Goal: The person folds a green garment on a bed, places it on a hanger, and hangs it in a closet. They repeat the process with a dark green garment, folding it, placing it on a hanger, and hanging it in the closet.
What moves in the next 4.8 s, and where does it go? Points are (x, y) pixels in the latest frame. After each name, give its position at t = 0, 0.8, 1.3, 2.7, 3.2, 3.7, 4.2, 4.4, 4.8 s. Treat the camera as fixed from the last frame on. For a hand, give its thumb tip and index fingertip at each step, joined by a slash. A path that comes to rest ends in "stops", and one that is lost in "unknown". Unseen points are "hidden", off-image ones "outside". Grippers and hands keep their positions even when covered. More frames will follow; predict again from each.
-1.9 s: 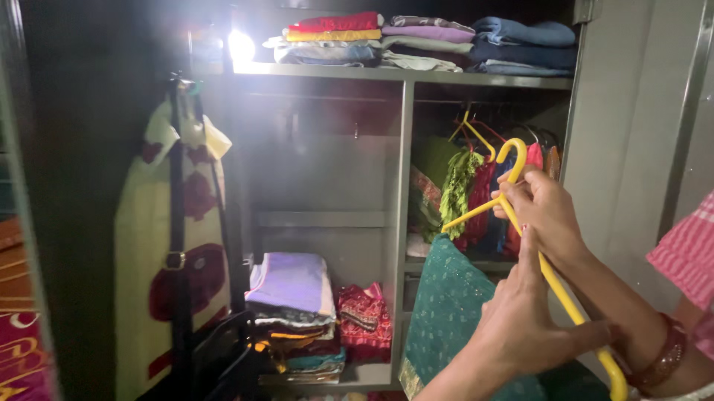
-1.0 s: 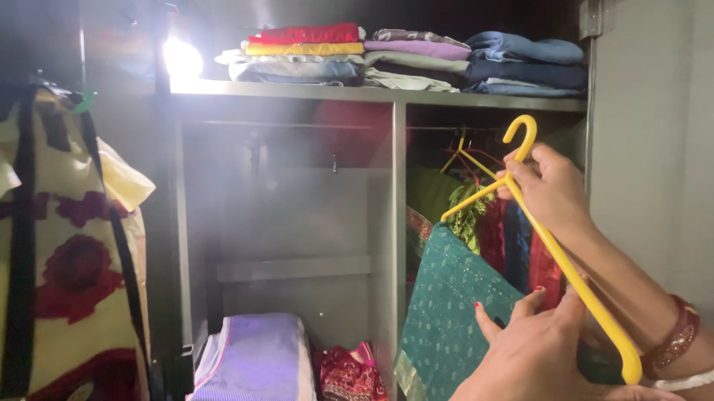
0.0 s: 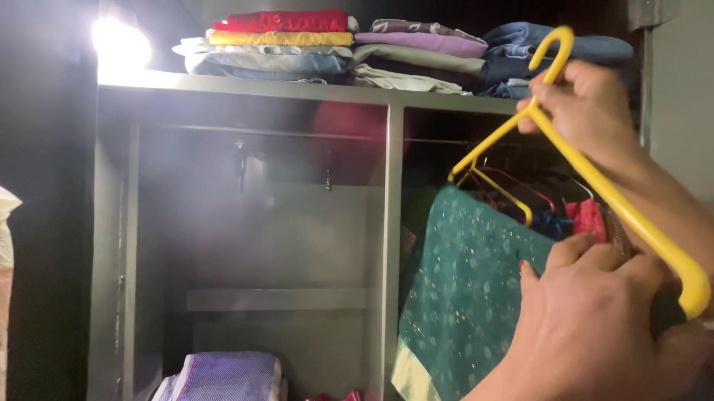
yellow plastic hanger: (549, 131) (534, 144) (497, 149) (431, 160) (429, 158) (422, 163) stops
teal green patterned garment: (463, 295) (461, 246) (449, 229) (406, 196) (400, 192) hidden hidden hidden (396, 197)
left hand: (695, 343)/(657, 305) (575, 251)/(565, 238) (507, 246)/(506, 221) (434, 213)/(440, 202) (434, 207)/(437, 197) (434, 204)/(432, 191) (449, 194)/(436, 157) (444, 208)/(430, 165) (439, 210)/(428, 165)
right hand: (537, 82)/(531, 84) (510, 96)/(508, 97) (480, 107)/(478, 108) (421, 131)/(428, 129) (416, 132)/(422, 133) (407, 140)/(414, 139) (405, 145)/(415, 136) (407, 150)/(415, 138) (413, 151)/(416, 137)

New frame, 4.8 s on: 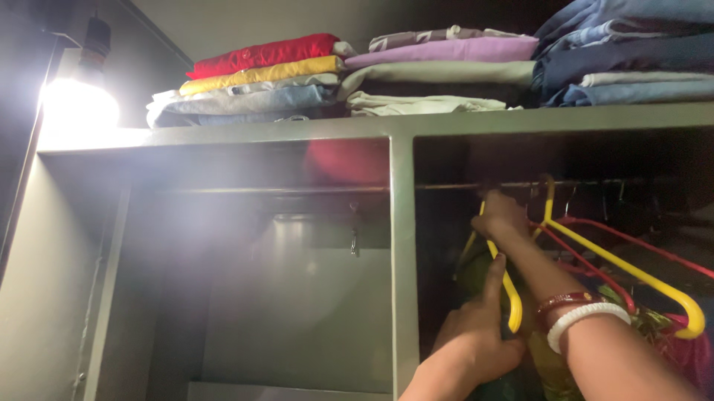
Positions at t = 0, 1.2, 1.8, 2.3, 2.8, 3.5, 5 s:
yellow plastic hanger: (492, 247) (483, 236) (442, 242) (416, 248) (391, 264) (392, 294) (392, 294)
teal green patterned garment: (446, 301) (461, 343) (430, 379) (359, 377) outside hidden outside
lime green fringed garment: (547, 368) (547, 368) (547, 368) (547, 368) (547, 368) (517, 398) outside
yellow plastic hanger: (591, 247) (591, 247) (591, 247) (591, 247) (591, 247) (591, 247) (537, 248)
magenta satin garment: (683, 356) (683, 356) (683, 356) (683, 356) (683, 356) (683, 356) outside
left hand: (519, 350)/(493, 254) outside/(487, 315) outside/(469, 335) (507, 360)/(443, 275) (479, 340)/(452, 298) (524, 383)/(479, 289) outside
right hand: (479, 222)/(485, 199) (497, 267)/(497, 219) (484, 302)/(502, 247) (479, 256)/(482, 265) (438, 265)/(431, 267) (519, 265)/(520, 261) (563, 310)/(574, 284)

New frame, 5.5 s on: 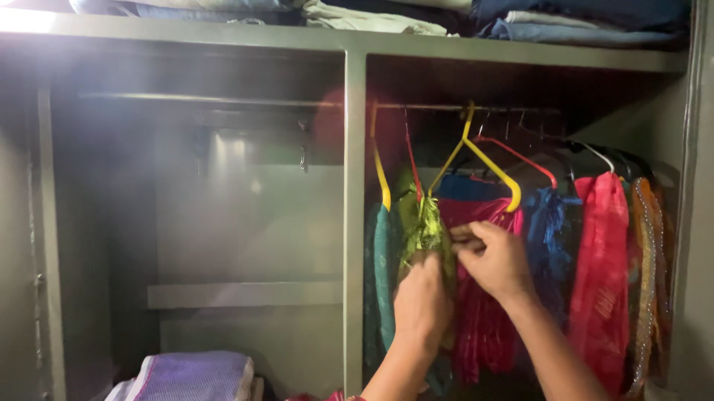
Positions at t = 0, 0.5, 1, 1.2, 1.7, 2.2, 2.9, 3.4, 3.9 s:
lime green fringed garment: (428, 251) (436, 260) (443, 253) (442, 254) (438, 268) (453, 264) (457, 271) (448, 275) (444, 257)
left hand: (436, 284)/(435, 268) (420, 288)/(390, 255) (449, 311)/(437, 299) (448, 314)/(444, 297) (435, 253)/(401, 229) (438, 216)/(428, 204) (450, 229)/(428, 222) (439, 214)/(423, 207) (438, 259)/(440, 246)
right hand: (461, 246)/(454, 231) (478, 269)/(469, 261) (454, 275)/(457, 256) (445, 277)/(443, 258) (450, 252)/(470, 201) (458, 212)/(452, 192) (453, 230)/(464, 190) (451, 257)/(457, 207) (450, 268)/(448, 223)

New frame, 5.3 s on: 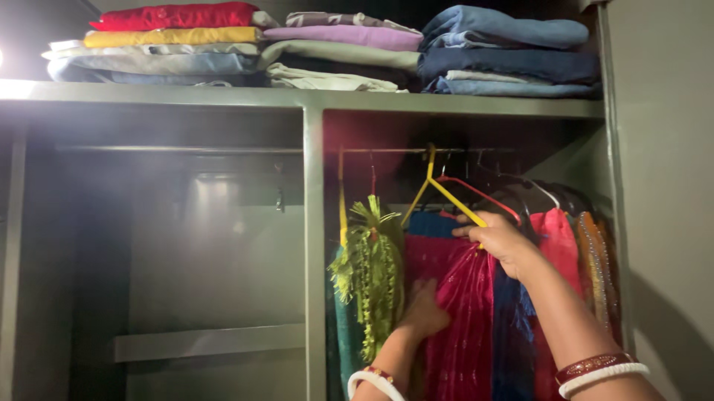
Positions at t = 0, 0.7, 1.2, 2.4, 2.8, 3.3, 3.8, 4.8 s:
yellow plastic hanger: (441, 192) (443, 194) (426, 197) (409, 203) stops
magenta satin garment: (457, 317) (458, 323) (447, 335) (434, 367) (401, 282) stops
blue garment on red hanger: (511, 317) (511, 317) (511, 317) (466, 306) (467, 305) (477, 309) (473, 325) (471, 336)
coral pink garment on white hanger: (558, 262) (558, 262) (558, 262) (558, 262) (558, 262) (558, 262) (558, 262) (521, 298)
left hand: (448, 317)/(435, 273) (492, 317)/(456, 282) (470, 307)/(412, 247) (438, 289)/(426, 229) (457, 269)/(447, 224) (470, 272)/(462, 217) (466, 285)/(454, 219) (472, 288)/(466, 228)
right hand: (469, 236)/(457, 222) (455, 265)/(452, 240) (437, 225)/(428, 220) (439, 208)/(443, 221) (486, 195)/(490, 185) (476, 211)/(476, 219) (449, 223)/(450, 224) (493, 205)/(491, 220)

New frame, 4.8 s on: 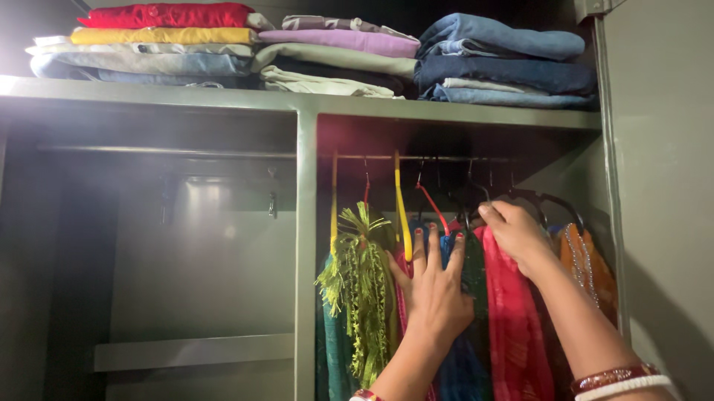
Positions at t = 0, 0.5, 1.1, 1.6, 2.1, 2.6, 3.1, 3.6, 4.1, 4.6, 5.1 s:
blue garment on red hanger: (460, 345) (452, 268) (431, 267) (431, 267) (431, 267) (431, 267) (431, 267) (431, 267) hidden hidden hidden
coral pink garment on white hanger: (511, 306) (514, 296) (501, 293) (515, 290) (515, 290) (515, 290) (515, 290) (515, 290) hidden hidden hidden
left hand: (462, 296)/(456, 235) (468, 297)/(460, 237) (464, 349)/(459, 282) (453, 355)/(449, 287) (401, 351)/(396, 272) (360, 378)/(367, 296) outside/(358, 356) outside unknown
right hand: (484, 211)/(483, 226) (523, 230)/(564, 207) (476, 301)/(534, 262) (466, 297)/(514, 263) (413, 299)/(443, 258) (388, 337)/(388, 291) (365, 382)/(370, 336) outside unknown

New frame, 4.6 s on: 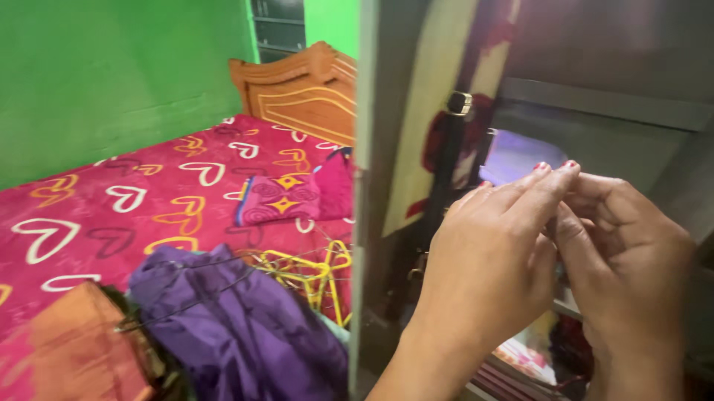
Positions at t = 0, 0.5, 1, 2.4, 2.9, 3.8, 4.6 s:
thin metal wire hanger: hidden hidden hidden (211, 203) (211, 203) (295, 234) (298, 227)
left hand: (535, 239)/(560, 169) (257, 269)/(259, 204) (129, 279)/(133, 220) (221, 216)/(228, 178) (255, 250)/(254, 216) (289, 306)/(273, 278) (286, 304)/(277, 277)
right hand: (559, 206)/(558, 177) (301, 239)/(305, 217) (185, 247)/(190, 234) (247, 196)/(248, 194) (279, 222)/(279, 219) (308, 287)/(309, 283) (302, 275)/(304, 269)

